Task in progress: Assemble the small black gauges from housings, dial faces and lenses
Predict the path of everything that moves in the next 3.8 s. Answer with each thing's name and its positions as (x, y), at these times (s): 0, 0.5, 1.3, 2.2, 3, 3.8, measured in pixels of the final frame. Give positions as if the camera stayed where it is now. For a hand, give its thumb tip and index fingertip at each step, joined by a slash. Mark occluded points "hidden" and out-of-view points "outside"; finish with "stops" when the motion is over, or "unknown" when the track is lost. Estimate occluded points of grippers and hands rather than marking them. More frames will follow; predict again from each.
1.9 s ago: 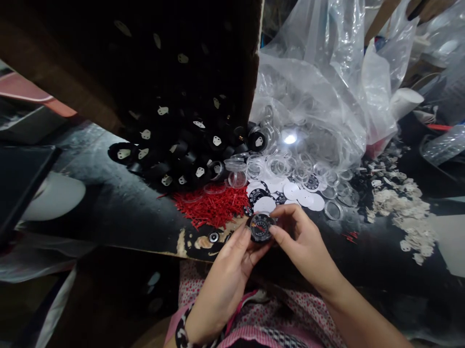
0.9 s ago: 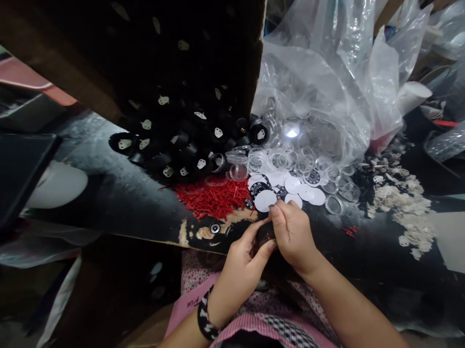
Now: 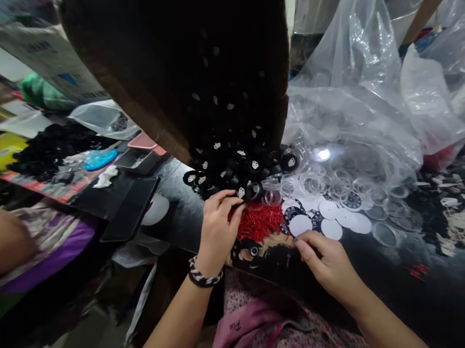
black gauge housing: (231, 200) (282, 270) (271, 240) (288, 256) (266, 251) (280, 243)
black numbered dial face: hidden hidden hidden (290, 257) (267, 251) (283, 247)
left hand: (241, 206)/(244, 203) (281, 269)/(280, 250) (258, 236)/(271, 225) (291, 263)/(289, 243) (266, 252)/(267, 241) (284, 253)/(281, 241)
right hand: (298, 240)/(294, 249) (293, 261)/(289, 251) (301, 243)/(295, 237) (298, 254)/(301, 249) (288, 246)/(292, 249) (292, 252)/(293, 260)

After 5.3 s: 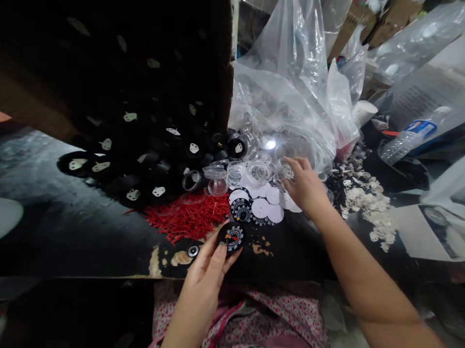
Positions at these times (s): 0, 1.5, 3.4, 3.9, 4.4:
black gauge housing: (231, 238) (236, 260) hidden hidden hidden
clear round lens: (286, 172) (239, 261) hidden hidden hidden
black gauge housing: hidden hidden (90, 179) (202, 263) (218, 249)
left hand: (220, 243)/(222, 227) (242, 267)/(241, 237) (111, 170)/(101, 164) (206, 265)/(199, 257) (209, 245)/(221, 230)
right hand: (281, 184)/(277, 172) (238, 226)/(240, 250) (224, 258)/(218, 263) (229, 266)/(226, 269) (264, 212)/(263, 201)

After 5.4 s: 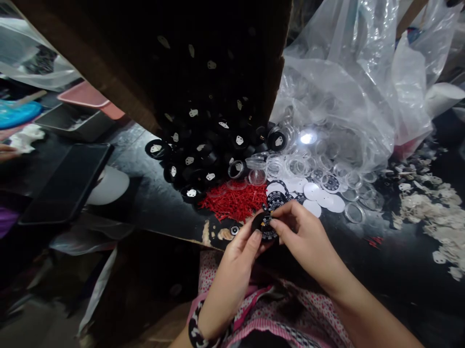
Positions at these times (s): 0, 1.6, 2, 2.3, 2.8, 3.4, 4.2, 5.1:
black gauge housing: (264, 226) (243, 220) (258, 222) (258, 232) (260, 241) (262, 230) (263, 221) (269, 233)
black numbered dial face: (268, 227) (244, 220) (261, 224) (262, 225) (263, 227) (264, 229) (265, 223) hidden
red gauge needle: hidden (253, 232) (264, 228) hidden hidden hidden hidden hidden
clear round lens: hidden hidden hidden hidden hidden hidden (273, 207) (271, 235)
left hand: (259, 230)/(261, 215) (244, 223)/(239, 206) (262, 229)/(259, 217) (262, 240)/(260, 225) (258, 252)/(258, 231) (254, 233)/(258, 220) (254, 218)/(263, 214) (271, 239)/(274, 218)
right hand: (272, 221)/(271, 220) (263, 230)/(263, 235) (270, 229)/(269, 235) (272, 237)/(271, 245) (271, 244)/(281, 259) (270, 231)/(268, 237) (273, 218)/(275, 191) (277, 210)/(280, 230)

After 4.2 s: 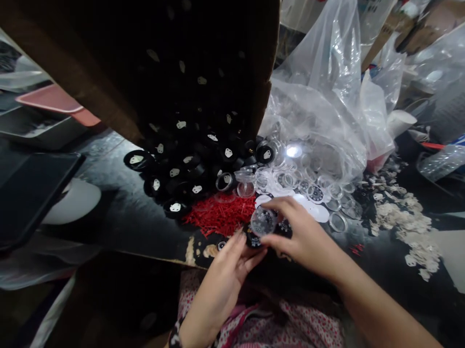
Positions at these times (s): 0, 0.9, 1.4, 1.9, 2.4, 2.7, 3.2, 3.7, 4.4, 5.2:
black gauge housing: (254, 236) (259, 249) (265, 247) hidden hidden hidden hidden hidden hidden hidden
clear round lens: (263, 221) (261, 251) (267, 249) hidden hidden hidden hidden hidden hidden hidden
black gauge housing: (175, 207) (175, 207) (175, 207) (175, 207) (162, 219) (244, 259) (238, 252) (249, 241) (223, 253) (225, 242)
black numbered dial face: hidden hidden hidden hidden hidden (266, 214) (265, 213) (251, 241) (226, 253) (224, 242)
left hand: (244, 233)/(253, 228) (261, 255)/(264, 233) (272, 253)/(271, 227) (146, 280)/(142, 257) (175, 230)/(152, 208) (243, 270)/(244, 245) (223, 242)/(240, 238) (246, 244)/(247, 228) (228, 259)/(228, 240) (225, 241)/(231, 229)
right hand: (264, 233)/(265, 204) (267, 224)/(270, 244) (272, 218)/(272, 241) (245, 251)/(244, 260) (246, 255)/(238, 252) (252, 242)/(245, 246) (272, 222)/(271, 221) (258, 233)/(261, 233) (258, 241)/(251, 241) (249, 237)/(247, 240)

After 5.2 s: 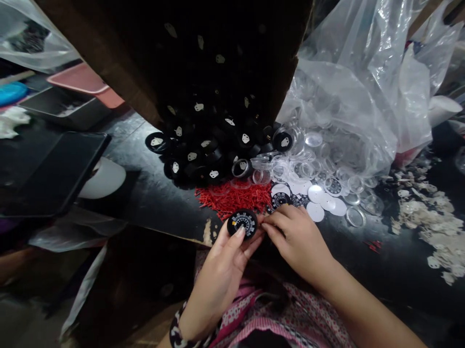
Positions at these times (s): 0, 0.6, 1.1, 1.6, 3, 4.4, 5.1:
black gauge housing: (242, 225) (251, 223) (259, 229) (259, 230) (268, 229) (172, 280) hidden
black numbered dial face: (243, 225) (254, 222) (258, 226) (263, 231) hidden hidden hidden
left hand: (243, 225)/(247, 214) (248, 226)/(244, 209) (263, 237)/(261, 224) (263, 237)/(261, 217) (269, 229)/(269, 212) (177, 284)/(182, 264) (190, 203)/(169, 177)
right hand: (264, 223)/(263, 226) (270, 231)/(268, 237) (272, 235)/(275, 244) (271, 233)/(267, 234) (278, 223)/(265, 208) (245, 252)/(237, 246) (252, 249)/(245, 236)

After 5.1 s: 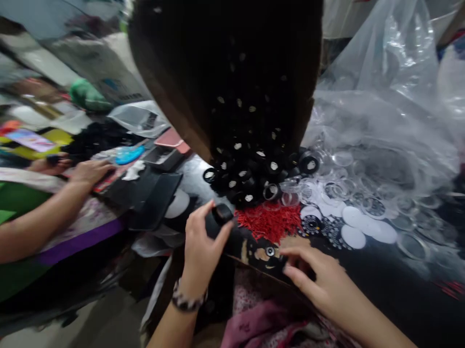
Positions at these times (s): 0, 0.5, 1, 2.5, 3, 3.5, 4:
black gauge housing: (219, 219) (281, 261) (272, 244) (264, 247) (265, 250) (285, 245) (286, 257)
black numbered dial face: (311, 226) (312, 220) (306, 240) (265, 247) (266, 250) (287, 247) hidden
left hand: (230, 222)/(216, 201) (295, 271)/(280, 247) (262, 236)/(274, 229) (266, 249)/(268, 238) (265, 250)/(267, 236) (290, 253)/(288, 237) (286, 264)/(286, 245)
right hand: (283, 267)/(276, 254) (312, 229)/(307, 209) (311, 242)/(301, 222) (287, 239)/(286, 242) (293, 249)/(295, 254) (298, 253)/(296, 258) (298, 261)/(304, 275)

